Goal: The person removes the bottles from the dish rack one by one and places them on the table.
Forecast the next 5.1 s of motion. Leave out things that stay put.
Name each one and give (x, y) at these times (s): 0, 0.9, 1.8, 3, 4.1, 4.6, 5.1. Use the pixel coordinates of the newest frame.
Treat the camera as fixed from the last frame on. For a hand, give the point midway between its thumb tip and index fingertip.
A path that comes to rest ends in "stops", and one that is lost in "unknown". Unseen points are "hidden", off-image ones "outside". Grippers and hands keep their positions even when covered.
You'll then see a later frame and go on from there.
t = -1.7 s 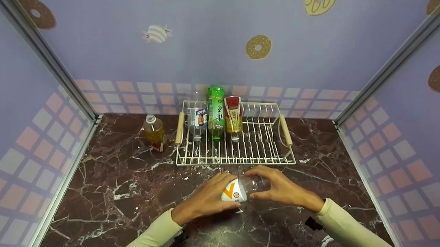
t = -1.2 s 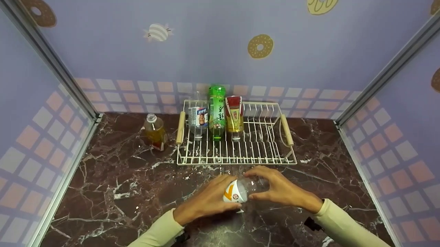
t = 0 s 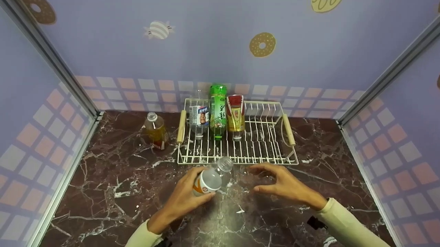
clear bottle with white and orange label: (208, 180) (157, 166) (146, 156) (143, 151) stops
left hand: (209, 179) (157, 164) (145, 152) (140, 150) (168, 160) (176, 157) (181, 150)
right hand: (250, 176) (254, 170) (258, 167) (259, 167) (257, 158) (256, 155) (256, 152)

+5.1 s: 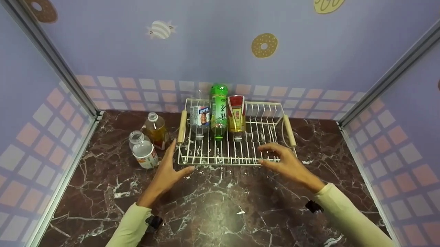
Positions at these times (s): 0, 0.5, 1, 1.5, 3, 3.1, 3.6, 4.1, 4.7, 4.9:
right hand: (257, 153) (256, 148) (253, 142) (250, 134) (240, 120) (239, 122) (237, 120) (239, 119) stops

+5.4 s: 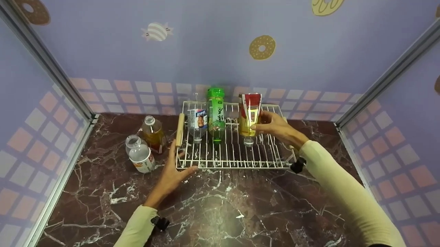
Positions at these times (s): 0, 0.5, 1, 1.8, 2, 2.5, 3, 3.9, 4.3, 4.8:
bottle with red and gold label: (250, 117) (257, 124) (257, 136) (253, 149) (254, 152) (255, 158) (252, 163) (246, 173) (244, 176) (242, 182)
left hand: (184, 150) (184, 150) (183, 150) (183, 150) (182, 151) (181, 155) (182, 155) (190, 159) (195, 162) (205, 169)
right hand: (249, 120) (257, 127) (258, 139) (257, 154) (257, 157) (257, 162) (256, 167) (252, 175) (251, 177) (248, 182)

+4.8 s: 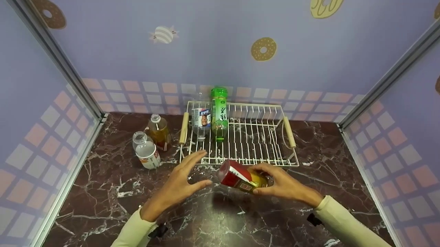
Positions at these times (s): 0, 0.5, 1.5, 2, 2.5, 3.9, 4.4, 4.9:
bottle with red and gold label: (243, 178) (240, 184) (233, 189) (233, 191) (235, 192) (236, 194) (236, 188) (234, 184)
left hand: (207, 164) (214, 168) (228, 182) (230, 186) (231, 191) (234, 193) (232, 189) (232, 183)
right hand: (249, 178) (245, 182) (241, 187) (239, 189) (239, 189) (240, 191) (249, 178) (255, 171)

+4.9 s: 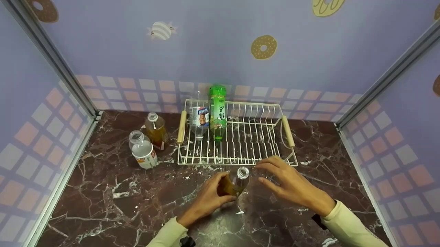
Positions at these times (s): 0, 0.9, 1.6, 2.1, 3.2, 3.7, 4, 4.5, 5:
left hand: (231, 183) (235, 181) (238, 179) (241, 181) (232, 179) (209, 177) (194, 175) (181, 168) (181, 156)
right hand: (255, 171) (258, 164) (261, 161) (262, 161) (266, 160) (269, 154) (268, 153) (265, 150) (258, 142)

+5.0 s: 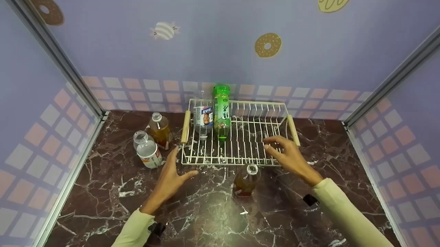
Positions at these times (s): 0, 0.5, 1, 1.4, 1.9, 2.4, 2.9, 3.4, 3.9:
green bottle: (221, 112) (221, 112) (221, 112) (221, 112) (221, 112) (221, 112) (222, 111) (226, 107) (242, 104)
left hand: (185, 156) (187, 148) stops
right hand: (262, 141) (254, 136) (243, 128) (237, 122) (233, 117) (224, 115) (221, 115) (226, 110) (241, 111)

